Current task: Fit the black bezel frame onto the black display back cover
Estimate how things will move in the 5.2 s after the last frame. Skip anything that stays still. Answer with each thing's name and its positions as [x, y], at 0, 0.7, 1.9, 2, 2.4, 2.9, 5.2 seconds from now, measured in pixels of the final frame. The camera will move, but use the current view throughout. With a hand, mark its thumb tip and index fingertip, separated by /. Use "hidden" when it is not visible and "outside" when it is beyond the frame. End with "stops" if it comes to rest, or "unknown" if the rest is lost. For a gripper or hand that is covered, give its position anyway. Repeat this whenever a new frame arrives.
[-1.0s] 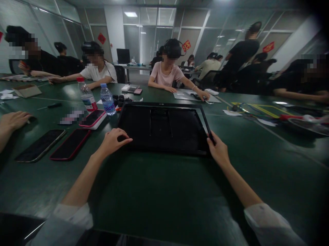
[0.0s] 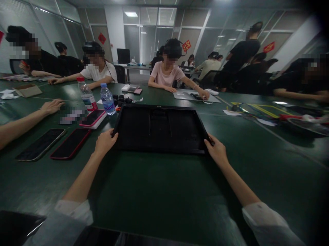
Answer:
black rectangular bezel frame: [160, 128] [156, 127] [153, 126] [154, 125] [155, 126] [153, 128] [218, 102]
black display back cover: [160, 128] [160, 128] [160, 128] [160, 128] [157, 126] [152, 128] [265, 134]
left hand: [118, 133]/[116, 130] [114, 130]/[112, 129] [131, 134]/[128, 127] [125, 131]/[121, 124] [112, 128]/[108, 126] [112, 128]/[107, 126] [116, 130]/[113, 127]
right hand: [205, 139]/[205, 133] [201, 140]/[202, 132] [187, 141]/[195, 129] [190, 140]/[200, 129] [196, 139]/[200, 132] [193, 136]/[194, 129] [224, 134]/[240, 122]

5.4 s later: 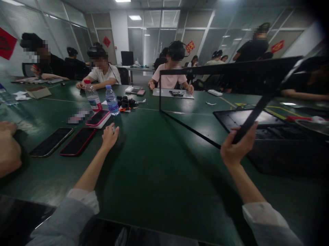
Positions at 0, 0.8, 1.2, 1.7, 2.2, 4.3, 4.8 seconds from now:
black rectangular bezel frame: [204, 110] [160, 131] [160, 132] [160, 132] [161, 132] [168, 108] [172, 111]
black display back cover: [267, 135] [267, 135] [267, 135] [267, 135] [267, 135] [230, 126] [167, 128]
left hand: [118, 128]/[115, 124] [118, 130]/[118, 131] [120, 134]/[119, 131] [121, 133]/[121, 129] [130, 137]/[129, 131] [131, 133]/[128, 131] [131, 133]/[127, 130]

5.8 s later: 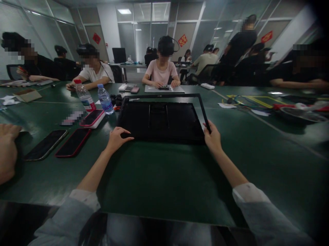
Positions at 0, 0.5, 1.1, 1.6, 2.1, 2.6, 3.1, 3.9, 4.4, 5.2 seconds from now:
black rectangular bezel frame: [162, 118] [160, 120] [155, 121] stops
left hand: [132, 138]/[129, 134] [133, 139]/[129, 136] [117, 128]/[114, 125] [114, 129]/[112, 127] [119, 126]/[112, 119] [129, 132]/[125, 123] [119, 127]/[113, 119] [120, 130]/[114, 120] stops
right hand: [203, 128]/[204, 120] [200, 132]/[201, 124] [196, 133]/[198, 123] [195, 130]/[196, 123] [198, 129]/[197, 124] [190, 131]/[195, 122] [192, 130]/[196, 122] stops

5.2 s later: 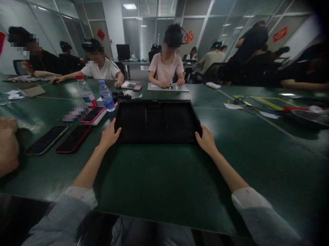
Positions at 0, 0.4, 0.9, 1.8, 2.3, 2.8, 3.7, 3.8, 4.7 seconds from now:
black rectangular bezel frame: [156, 121] [156, 121] [154, 124] hidden hidden [216, 95] [153, 121] [152, 123] [153, 125]
black display back cover: [156, 121] [156, 121] [154, 124] hidden hidden [257, 126] stops
left hand: [120, 128]/[115, 118] [118, 126]/[113, 119] [111, 126]/[108, 125] [111, 126]/[112, 125] [112, 126]/[112, 125] [111, 124]/[111, 123] [111, 126]/[112, 126] [112, 127]/[113, 127] [115, 128]/[116, 126]

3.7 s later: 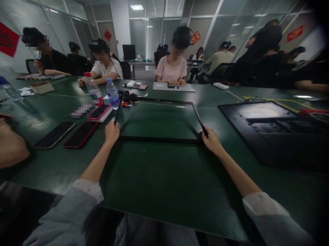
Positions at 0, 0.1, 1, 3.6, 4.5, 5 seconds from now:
black rectangular bezel frame: [159, 120] [158, 122] [159, 124] [171, 94] [159, 112] [156, 114]
black display back cover: [270, 128] [270, 128] [270, 128] [157, 121] [155, 117] [155, 117]
left hand: [117, 123]/[118, 123] [117, 124]/[118, 125] [121, 126]/[121, 123] [130, 124]/[127, 122] [132, 132]/[130, 128] [134, 132]/[131, 132]
right hand: [201, 135]/[199, 127] [201, 135]/[200, 128] [203, 135]/[201, 128] [198, 147]/[199, 127] [205, 125]/[204, 124] [201, 126]/[201, 123]

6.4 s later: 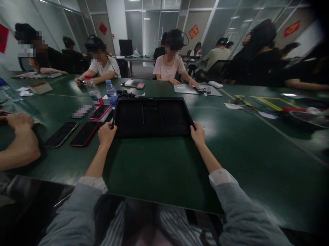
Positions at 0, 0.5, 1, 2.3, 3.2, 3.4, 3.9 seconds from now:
left hand: [115, 126]/[112, 124] [115, 125]/[113, 123] [116, 125]/[113, 122] [130, 128]/[126, 120] [119, 125]/[113, 119] [118, 125]/[113, 119] [116, 125]/[114, 119]

